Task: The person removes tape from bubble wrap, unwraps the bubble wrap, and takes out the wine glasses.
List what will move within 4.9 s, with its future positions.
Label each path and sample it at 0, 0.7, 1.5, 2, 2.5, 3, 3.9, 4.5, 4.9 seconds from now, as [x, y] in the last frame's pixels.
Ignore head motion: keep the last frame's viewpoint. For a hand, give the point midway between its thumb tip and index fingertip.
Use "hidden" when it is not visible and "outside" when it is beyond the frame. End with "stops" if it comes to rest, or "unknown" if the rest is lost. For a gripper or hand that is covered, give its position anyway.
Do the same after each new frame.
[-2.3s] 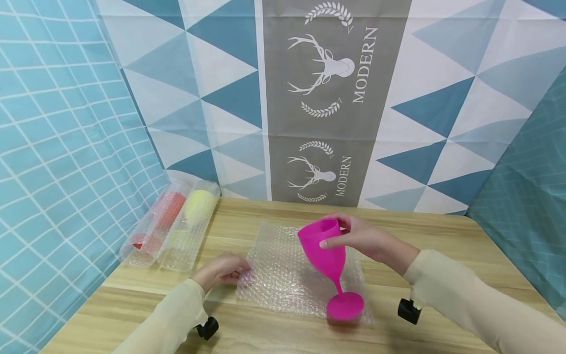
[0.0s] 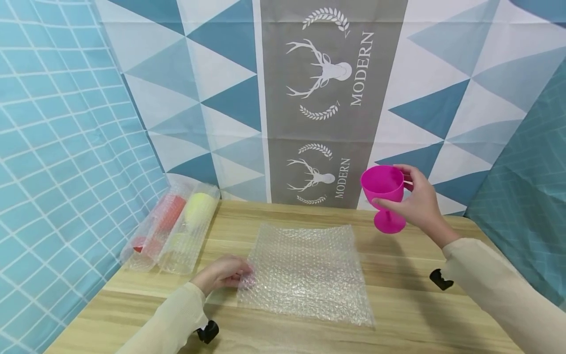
pink plastic wine glass: [385, 197] [389, 189] [394, 196] [397, 200] stops
left hand: [246, 275] [247, 276] [246, 275] [246, 276] [246, 277] [247, 276] [242, 273] [235, 253] [216, 234]
right hand: [383, 182] [390, 174] unknown

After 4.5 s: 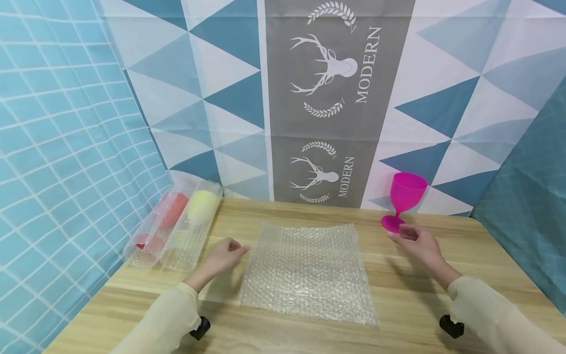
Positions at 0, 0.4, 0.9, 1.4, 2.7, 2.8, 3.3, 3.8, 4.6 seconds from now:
yellow plastic wine glass: [196, 216] [196, 216] [196, 216] [199, 213] [205, 215] stops
clear bubble wrap sheet: [192, 228] [192, 228] [192, 228] [196, 227] [201, 228] [201, 228] [203, 227] stops
left hand: [237, 252] [218, 232] [180, 223] [169, 229] [181, 232] [182, 232] [181, 229] [183, 230] [183, 224]
right hand: [393, 233] [380, 252] [375, 265] [368, 276] [358, 286] [359, 286] stops

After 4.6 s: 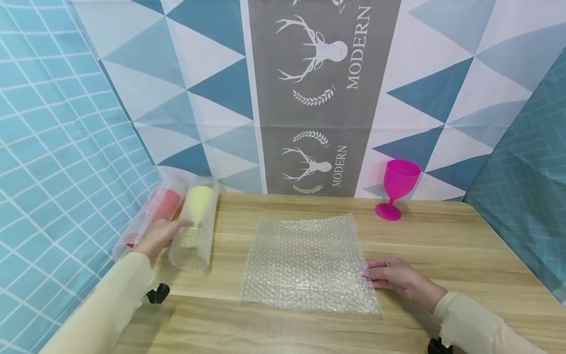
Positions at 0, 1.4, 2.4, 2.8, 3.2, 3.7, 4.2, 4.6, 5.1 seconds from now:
yellow plastic wine glass: [197, 213] [239, 201] [285, 229] [287, 232] [290, 233] [292, 234] [294, 234] stops
clear bubble wrap sheet: [195, 225] [237, 216] [284, 247] [290, 250] [292, 251] [294, 251] [297, 252] stops
left hand: [174, 223] [217, 223] [265, 256] [269, 260] [272, 259] [276, 261] [279, 259] stops

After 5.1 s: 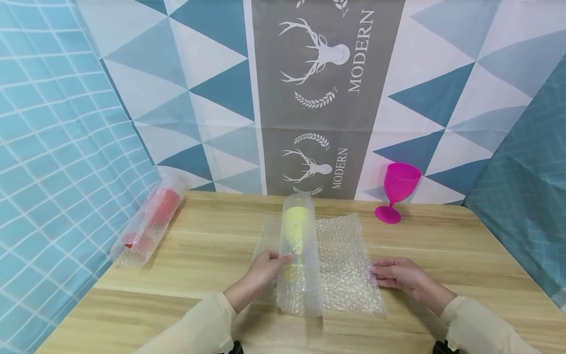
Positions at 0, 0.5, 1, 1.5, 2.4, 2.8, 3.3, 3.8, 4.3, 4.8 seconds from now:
left hand: [281, 260] [282, 259] [280, 260] [282, 262] [285, 270] [284, 271] [283, 272] [285, 272] stops
right hand: [368, 273] [378, 253] [370, 229] [343, 218] [307, 221] [295, 226] [293, 231] [295, 229] [301, 224] [306, 222]

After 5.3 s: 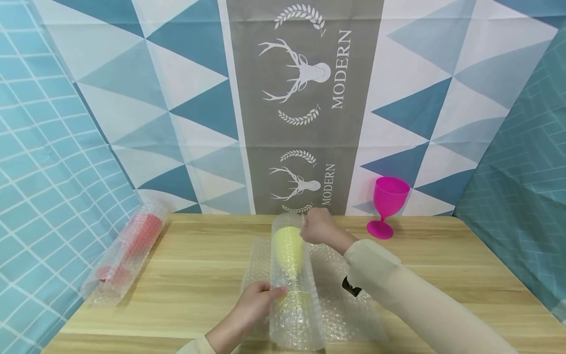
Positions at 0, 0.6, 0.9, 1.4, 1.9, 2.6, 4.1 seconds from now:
clear bubble wrap sheet: [295, 281] [302, 280] [311, 283] [321, 286] [319, 287] [320, 289] [315, 286]
left hand: [274, 296] [276, 294] [282, 294] [278, 292] [277, 292] [279, 277] [291, 291]
right hand: [307, 234] [334, 233] [341, 240] [352, 252] [343, 259] [345, 296] [341, 300]

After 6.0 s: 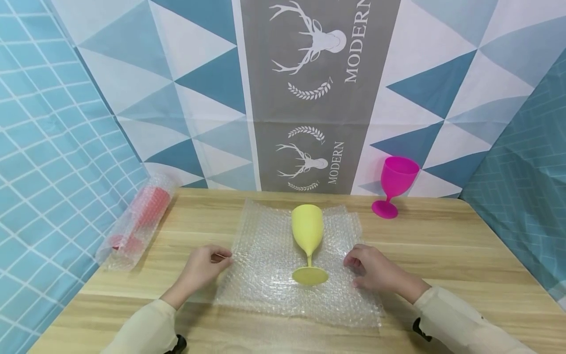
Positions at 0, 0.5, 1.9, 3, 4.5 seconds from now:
right hand: [345, 278] [345, 277] [348, 263] [318, 221] [304, 214]

